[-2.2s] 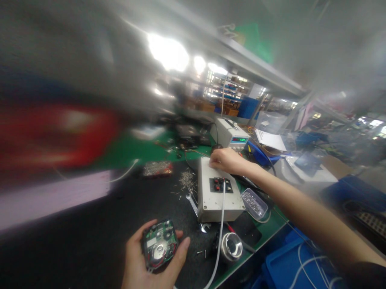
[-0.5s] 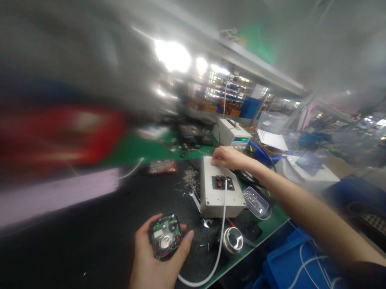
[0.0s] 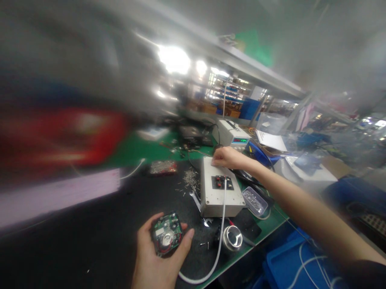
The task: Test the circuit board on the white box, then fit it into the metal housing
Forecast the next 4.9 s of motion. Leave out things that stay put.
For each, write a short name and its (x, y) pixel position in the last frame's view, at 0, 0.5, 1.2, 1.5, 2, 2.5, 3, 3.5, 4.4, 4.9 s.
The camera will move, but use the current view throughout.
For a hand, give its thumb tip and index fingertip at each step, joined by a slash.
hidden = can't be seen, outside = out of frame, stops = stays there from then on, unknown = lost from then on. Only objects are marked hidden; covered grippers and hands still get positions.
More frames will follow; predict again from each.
black circuit board module with white cable: (167, 234) (167, 234) (167, 234) (167, 235) (167, 234) (168, 234) (174, 241) (164, 253) (160, 263) (165, 266)
silver metal valve housing: (232, 238) (232, 238) (232, 238) (232, 238) (232, 238) (232, 238) (232, 238) (232, 238) (232, 238) (215, 274)
left hand: (192, 228)/(164, 215) (192, 227)/(165, 214) (192, 227)/(164, 215) (192, 227)/(164, 215) (193, 227)/(165, 214) (192, 227)/(165, 214) (199, 243)/(170, 220) (190, 253)/(158, 227) (137, 241)/(168, 228) (128, 257)/(171, 233)
right hand: (214, 164)/(215, 163) (214, 164)/(215, 163) (214, 164)/(215, 163) (214, 164)/(215, 163) (214, 164)/(215, 163) (214, 164)/(215, 163) (215, 163)/(218, 164) (218, 164)/(217, 160) (229, 259)/(232, 241) outside/(203, 255)

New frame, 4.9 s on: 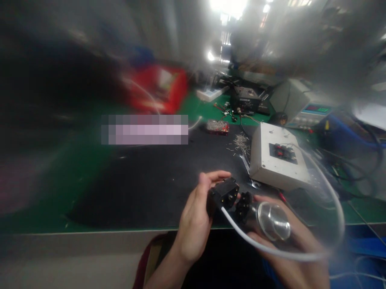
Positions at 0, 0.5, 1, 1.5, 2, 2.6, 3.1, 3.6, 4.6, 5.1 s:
black circuit board module with white cable: (224, 195) (233, 206) (234, 210) (235, 212) (233, 218) (229, 214) (225, 204) (224, 205) (213, 194) (221, 192)
silver metal valve housing: (269, 221) (270, 229) (271, 232) (270, 231) (264, 229) (258, 227) (256, 217) (255, 215) (213, 174) (225, 172)
left hand: (200, 177)/(226, 176) (213, 187)/(236, 182) (216, 195)/(238, 187) (217, 203)/(239, 190) (219, 214)/(237, 193) (219, 200)/(236, 190) (210, 181)/(234, 187) (203, 182)/(230, 182) (211, 183)/(217, 178) (218, 181)/(221, 175)
right hand: (247, 231)/(256, 202) (250, 236)/(257, 208) (252, 238)/(257, 210) (247, 244)/(255, 208) (244, 241)/(251, 208) (235, 242)/(242, 211) (268, 236)/(244, 205) (256, 223)/(239, 205) (263, 194)/(261, 192) (251, 199)/(248, 197)

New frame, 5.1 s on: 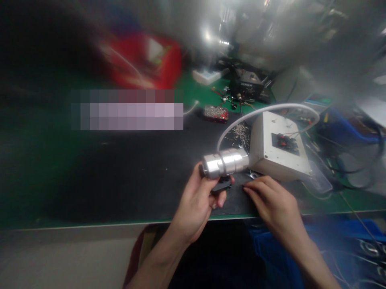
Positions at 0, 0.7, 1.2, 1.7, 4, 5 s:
black circuit board module with white cable: (220, 184) (210, 180) (210, 178) (215, 183) (243, 232) (239, 248)
silver metal valve housing: (225, 163) (228, 165) (228, 165) (223, 163) (276, 271) outside
small silver screw: (245, 189) (224, 181) hidden hidden hidden hidden
left hand: (217, 172)/(220, 166) (219, 175)/(217, 165) (220, 174)/(215, 163) (218, 173)/(219, 167) outside/(258, 216) outside/(251, 233)
right hand: (249, 191)/(246, 188) (233, 191)/(227, 185) (230, 192)/(224, 183) (253, 197)/(251, 192) (312, 179)/(310, 177) (276, 255)/(274, 250)

